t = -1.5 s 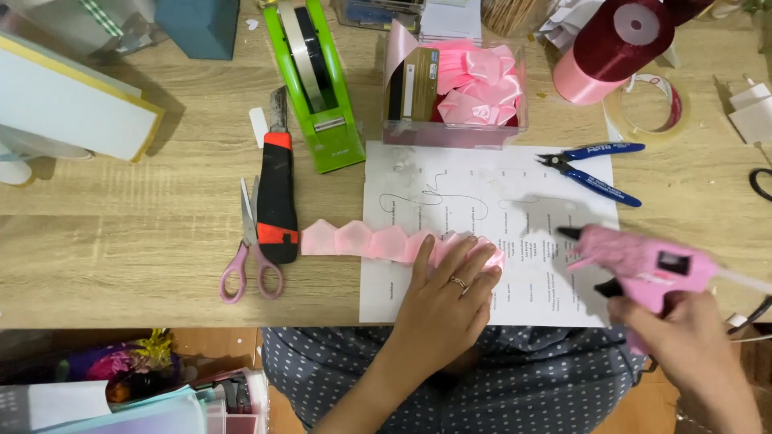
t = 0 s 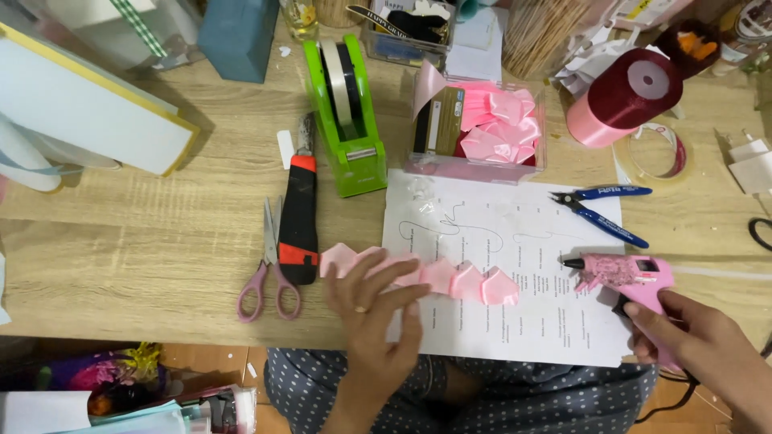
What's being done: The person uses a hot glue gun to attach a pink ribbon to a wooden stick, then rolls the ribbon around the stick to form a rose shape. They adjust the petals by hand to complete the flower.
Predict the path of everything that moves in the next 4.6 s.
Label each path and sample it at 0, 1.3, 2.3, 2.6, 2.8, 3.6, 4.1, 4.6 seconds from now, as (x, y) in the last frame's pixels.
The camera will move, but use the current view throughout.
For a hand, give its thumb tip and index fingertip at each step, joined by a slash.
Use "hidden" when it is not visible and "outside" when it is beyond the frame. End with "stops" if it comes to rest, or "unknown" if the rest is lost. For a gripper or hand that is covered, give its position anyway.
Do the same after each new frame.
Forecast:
pink hot glue gun: (632, 277) (648, 331) (648, 331) (655, 289) (664, 292) (660, 342) (624, 335) (619, 339)
pink ribbon petal strip: (422, 275) (417, 277) (435, 274) (439, 275) (437, 274) (430, 277) stops
folded pink ribbon petal: hidden (546, 261) (542, 293) (551, 299) (536, 295) stops
left hand: (416, 299)/(427, 290) (397, 311)/(405, 295) (531, 330)/(512, 318) (528, 317)/(514, 333) (498, 304)/(494, 281) (404, 275)/(426, 240) (523, 332)/(532, 300) (522, 333)/(528, 304)
right hand: (631, 307)/(634, 327) (552, 259)/(540, 247) (586, 299)/(578, 283) (623, 325)/(639, 318) (626, 317)/(632, 306) (597, 348)/(574, 296) (604, 362)/(605, 366) (603, 365)/(597, 360)

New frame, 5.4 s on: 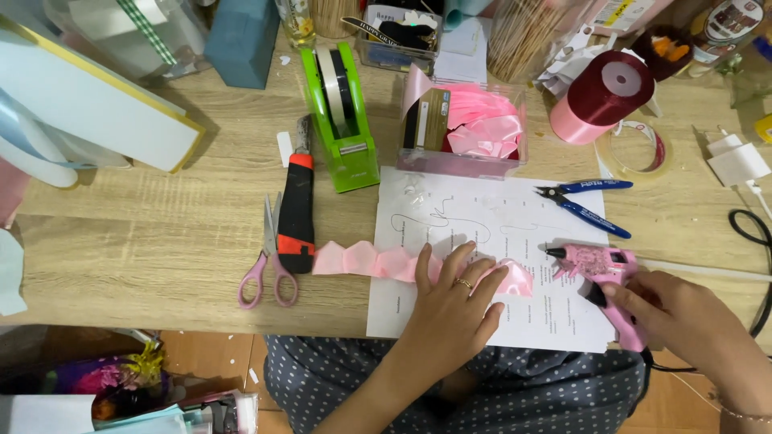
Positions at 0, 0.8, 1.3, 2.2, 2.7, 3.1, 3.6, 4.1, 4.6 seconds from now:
pink hot glue gun: (606, 268) (595, 260) (595, 260) (595, 260) (595, 260) (595, 260) (595, 260) (610, 272) (640, 310)
pink ribbon petal strip: (416, 266) (415, 278) (96, 320) (390, 254) (396, 254) stops
folded pink ribbon petal: hidden (474, 139) (533, 153) (511, 288) (512, 284) (513, 279) (507, 272) (520, 272) (515, 274)
left hand: (500, 301)/(504, 270) (444, 286)/(447, 270) (83, 364)/(234, 303) (470, 307)/(484, 273) (508, 321)/(496, 269) (508, 316)/(495, 265) (508, 311)/(494, 271) (525, 326)/(522, 283) (517, 322)/(521, 297)
right hand: (608, 289)/(633, 320) (497, 152)/(475, 135) (527, 161)/(533, 164) (515, 295)/(510, 283) (514, 290)/(513, 276) (520, 285)/(517, 274) (520, 286)/(527, 261) (609, 299)/(621, 299) (613, 349)/(606, 321)

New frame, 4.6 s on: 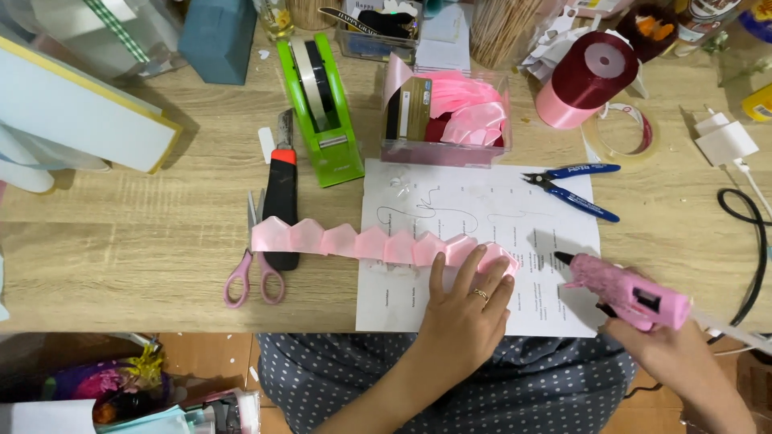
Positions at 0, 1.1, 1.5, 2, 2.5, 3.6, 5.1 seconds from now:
pink hot glue gun: (627, 293) (606, 262) (593, 251) (562, 256) stops
pink ribbon petal strip: (386, 246) (385, 248) (387, 247) (384, 246) (391, 247) (400, 247) (377, 272)
folded pink ribbon petal: hidden hidden hidden (472, 127) (525, 200) (538, 266) (503, 274)
left hand: (506, 310)/(508, 284) (495, 311)/(505, 290) (388, 258)/(387, 260) (387, 258)/(379, 263) (402, 270)/(394, 274) (520, 308)/(505, 254) (495, 318)/(482, 275)
right hand: (604, 333)/(597, 305) (599, 296)/(601, 298) (612, 262)/(621, 255) (475, 142)/(456, 125) (537, 191)/(527, 205) (538, 268)/(545, 266) (567, 271)/(573, 250)

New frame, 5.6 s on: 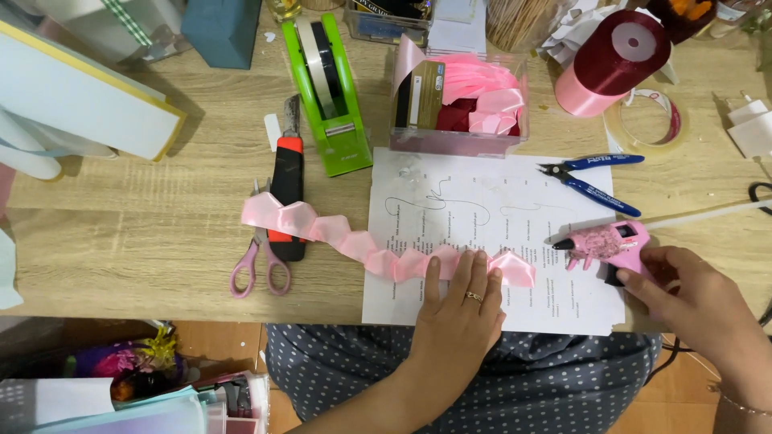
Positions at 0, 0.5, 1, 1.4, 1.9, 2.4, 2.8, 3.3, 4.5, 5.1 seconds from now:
pink hot glue gun: (615, 245) (715, 290) (595, 322) (587, 315) (605, 313) (605, 240) (587, 245) stops
pink ribbon petal strip: (386, 264) (386, 265) (382, 267) (383, 265) (385, 263) (370, 248) (343, 242) (329, 247) (363, 262) (365, 262)
folded pink ribbon petal: (515, 270) (518, 274) (512, 276) (513, 274) (516, 274) (513, 276) (478, 255) (465, 256) hidden hidden
folded pink ribbon petal: hidden hidden hidden hidden hidden hidden hidden (486, 114) (504, 267) (494, 263)
left hand: (499, 307)/(494, 271) (509, 309)/(499, 275) (518, 322)/(515, 294) (518, 320)/(516, 292) (512, 321)/(515, 290) (448, 267)/(442, 253) (410, 254)/(408, 261) (409, 277)/(416, 247) (471, 302)/(471, 272) (472, 301)/(471, 269)
right hand: (624, 274)/(640, 264) (660, 326)/(658, 294) (588, 351)/(595, 309) (591, 353)/(592, 344) (611, 350)/(604, 331) (628, 269)/(649, 280) (629, 231)/(636, 221) (509, 133)/(502, 96) (508, 260)/(506, 256) (495, 262)/(508, 252)

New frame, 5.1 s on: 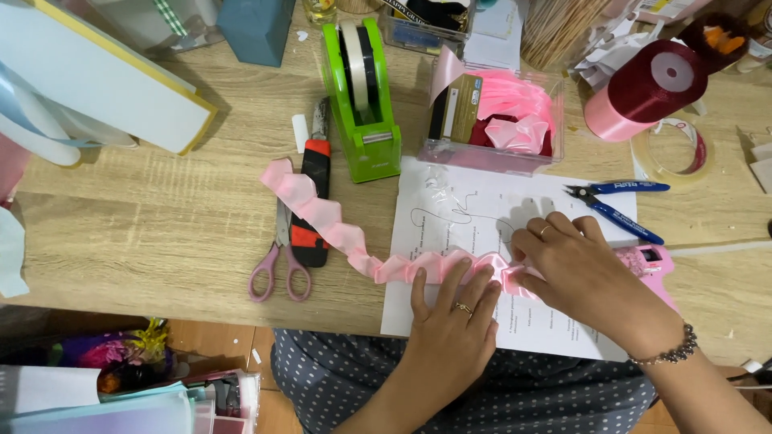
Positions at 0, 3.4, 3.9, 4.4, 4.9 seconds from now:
pink hot glue gun: (647, 264) (647, 264) (647, 264) (647, 264) (678, 300)
left hand: (494, 317)/(496, 285) (433, 308)/(420, 274) (490, 315)/(475, 275) (535, 340)/(519, 297) (532, 338)/(531, 302)

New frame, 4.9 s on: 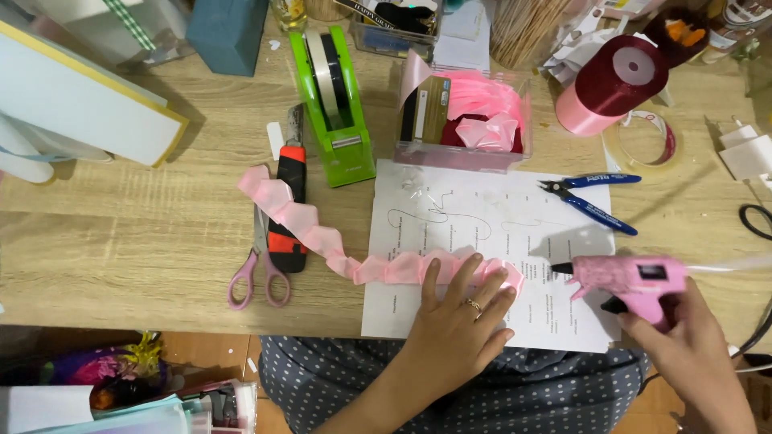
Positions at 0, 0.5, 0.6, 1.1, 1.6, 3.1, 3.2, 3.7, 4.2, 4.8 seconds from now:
pink hot glue gun: (632, 280) (577, 324) (572, 325) (568, 321) (577, 321) (625, 269) (616, 270) (576, 269) stops
pink ribbon petal strip: (372, 270) (369, 269) (370, 270) (371, 269) (371, 270) (344, 287) stops
folded pink ribbon petal: (508, 276) (507, 275) (506, 275) (502, 273) (503, 274) (480, 280) (479, 282) (480, 283) (480, 285) hidden
folded pink ribbon petal: hidden hidden hidden hidden hidden (483, 132) (483, 132) (480, 132) (513, 185) (510, 285)
left hand: (511, 328)/(508, 292) (507, 323)/(505, 296) (506, 322)/(502, 296) (504, 320)/(501, 297) (502, 320)/(500, 298) (460, 278)/(468, 272) (462, 277)/(468, 270) (461, 278)/(462, 282) (464, 284)/(469, 285) (477, 290)/(474, 280)
right hand: (626, 315)/(638, 288) (580, 333)/(581, 321) (575, 334)/(578, 322) (582, 340)/(578, 327) (594, 337)/(586, 326) (629, 281)/(664, 335) (629, 268)/(652, 300) (502, 141)/(482, 123) (544, 178)/(533, 174) (541, 300)/(516, 282)

